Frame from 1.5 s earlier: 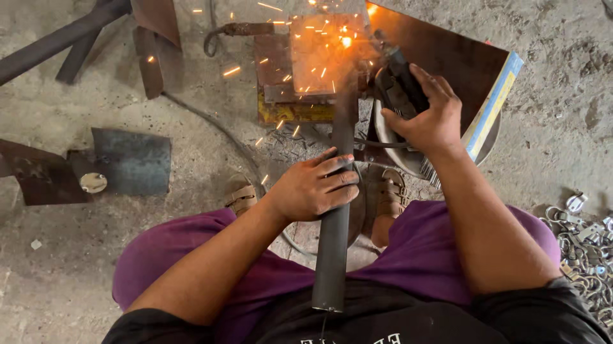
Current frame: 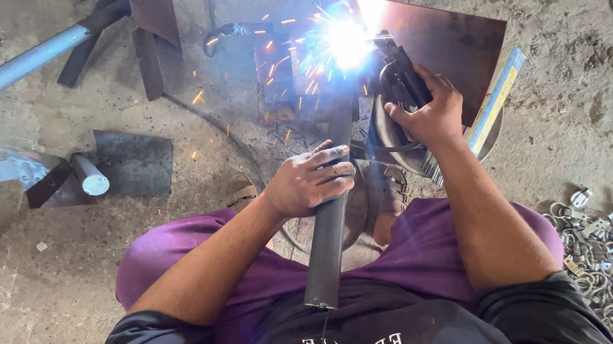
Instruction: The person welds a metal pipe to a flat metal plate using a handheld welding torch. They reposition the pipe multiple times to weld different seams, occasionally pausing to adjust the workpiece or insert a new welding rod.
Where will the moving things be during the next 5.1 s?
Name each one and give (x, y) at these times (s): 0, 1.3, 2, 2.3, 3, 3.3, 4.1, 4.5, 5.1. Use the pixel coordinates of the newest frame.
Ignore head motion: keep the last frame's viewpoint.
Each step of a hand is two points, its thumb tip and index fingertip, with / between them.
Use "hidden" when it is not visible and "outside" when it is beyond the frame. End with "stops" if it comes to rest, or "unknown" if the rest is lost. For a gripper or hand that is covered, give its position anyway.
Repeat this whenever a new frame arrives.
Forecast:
black welding torch (electrode holder): (404, 76) (394, 88) (393, 91) (396, 82) (395, 84) (394, 83) (413, 75) (405, 79) (401, 79)
left hand: (340, 191)/(349, 181) (345, 191)/(344, 177) (348, 190)/(351, 176) (348, 188)/(349, 176) (347, 191)/(350, 177) (347, 192)/(349, 176) (357, 189)/(356, 180) (338, 206)/(350, 195) (336, 206)/(347, 194)
right hand: (390, 107)/(415, 67) (380, 123)/(408, 83) (374, 125)/(404, 94) (377, 117)/(407, 84) (376, 118)/(407, 83) (376, 118)/(406, 83) (395, 106)/(425, 65) (384, 107)/(412, 69) (385, 107)/(411, 71)

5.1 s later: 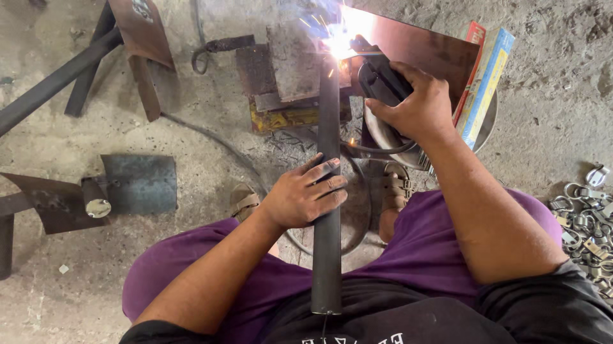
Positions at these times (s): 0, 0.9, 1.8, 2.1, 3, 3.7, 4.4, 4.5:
metal pipe with flat plate (hoe): (329, 126) (330, 128) (328, 127) (328, 127) (329, 124) (327, 124) (287, 68) (280, 56)
black welding torch (electrode holder): (385, 75) (390, 76) (387, 73) (387, 72) (388, 70) (385, 71) (457, 44) (468, 40)
left hand: (332, 207)/(341, 194) (333, 205)/(342, 192) (335, 200)/(342, 189) (332, 199)/(339, 189) (335, 196)/(341, 186) (340, 194)/(339, 185) (295, 81)/(289, 70) (288, 55)/(280, 43)
right hand: (371, 103)/(394, 65) (374, 101)/(395, 64) (371, 101)/(392, 65) (372, 98)/(394, 64) (375, 100)/(383, 69) (369, 95)/(394, 63) (493, 47)/(460, 27) (507, 41)/(478, 16)

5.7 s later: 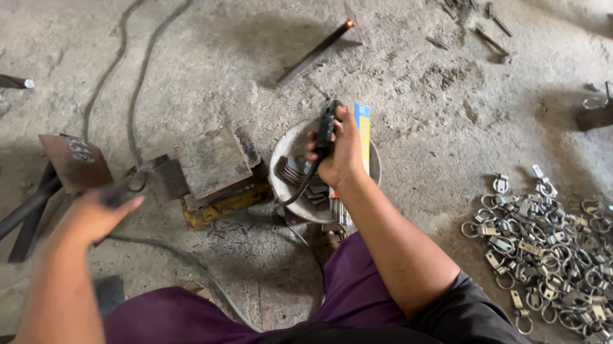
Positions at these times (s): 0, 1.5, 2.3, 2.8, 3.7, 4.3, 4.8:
metal pipe with flat plate (hoe): (108, 291) (35, 327) (182, 171) (169, 175) (174, 180) stops
black welding torch (electrode holder): (327, 129) (319, 154) (298, 137) (253, 161) (242, 166) stops
left hand: (145, 200)/(122, 186) (33, 288)/(1, 291) (175, 179)/(182, 154) (165, 202)/(153, 182) (185, 203)/(168, 179) (182, 205)/(164, 185) (181, 209)/(163, 189)
right hand: (343, 107)/(326, 121) (312, 139)/(315, 151) (295, 134)/(292, 140) (231, 173)/(253, 169) (218, 183)/(248, 162) (216, 186)/(247, 163) (218, 187)/(254, 163)

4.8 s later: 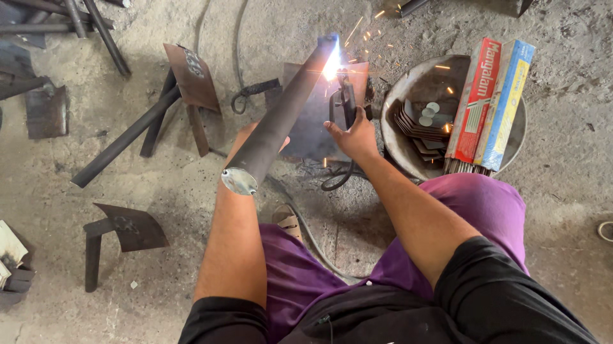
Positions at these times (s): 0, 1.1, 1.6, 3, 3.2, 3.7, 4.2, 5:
metal pipe with flat plate (hoe): (286, 108) (286, 108) (287, 108) (286, 108) (286, 108) (290, 106) (353, 69) (346, 68)
black welding torch (electrode holder): (347, 102) (345, 104) (344, 105) (345, 107) (344, 109) (360, 94) (371, 99) (332, 101)
left hand: (287, 137)/(273, 113) (286, 139)/(273, 119) (285, 138)/(273, 120) (265, 118)/(251, 117) (264, 112)/(249, 107) (301, 118)/(292, 91) (376, 80)/(367, 44) (259, 88)/(244, 75)
right hand: (321, 122)/(360, 102) (321, 125)/(351, 108) (321, 128)/(353, 108) (319, 128)/(355, 97) (318, 128)/(353, 101) (328, 109)/(357, 96) (356, 106)/(366, 96) (344, 114)/(332, 94)

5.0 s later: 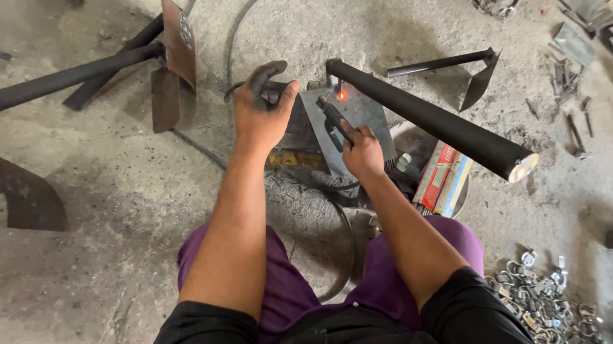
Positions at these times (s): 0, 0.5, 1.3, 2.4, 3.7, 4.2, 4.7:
left hand: (296, 85)/(284, 67) (301, 82)/(290, 64) (297, 84)/(287, 67) (288, 85)/(280, 70) (287, 85)/(277, 71) (288, 84)/(277, 70) (284, 87)/(275, 71)

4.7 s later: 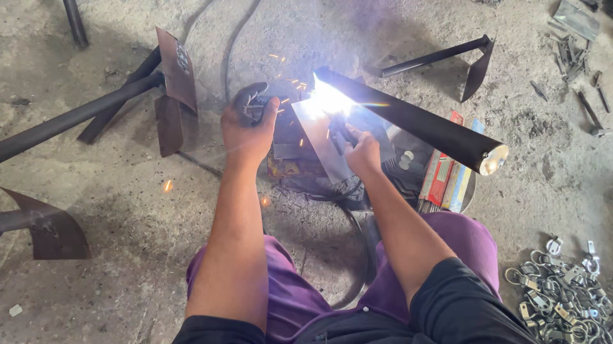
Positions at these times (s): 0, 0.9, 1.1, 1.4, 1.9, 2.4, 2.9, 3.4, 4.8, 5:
metal pipe with flat plate (hoe): (366, 103) (366, 103) (366, 103) (366, 103) (366, 103) (363, 122) (347, 87) (301, 119) (281, 121) (281, 122)
black welding torch (electrode holder): (342, 130) (335, 126) (329, 136) (364, 137) (437, 156) (469, 148) (458, 139) (381, 138) (356, 135) (355, 136)
left hand: (275, 101)/(265, 87) (271, 99)/(261, 86) (274, 96)/(263, 83) (285, 99)/(275, 86) (313, 152)/(306, 138) (350, 114)/(372, 86) (344, 21)/(319, 14) (261, 114)/(246, 107) (242, 124)/(230, 115) (242, 123)/(229, 114)
right hand: (343, 138)/(346, 119) (333, 135)/(334, 121) (332, 145)/(335, 123) (365, 151)/(376, 140) (454, 160)/(434, 163) (510, 141)/(464, 152) (472, 137)/(452, 146) (370, 162)/(388, 137) (342, 154)/(365, 134) (341, 153)/(364, 132)

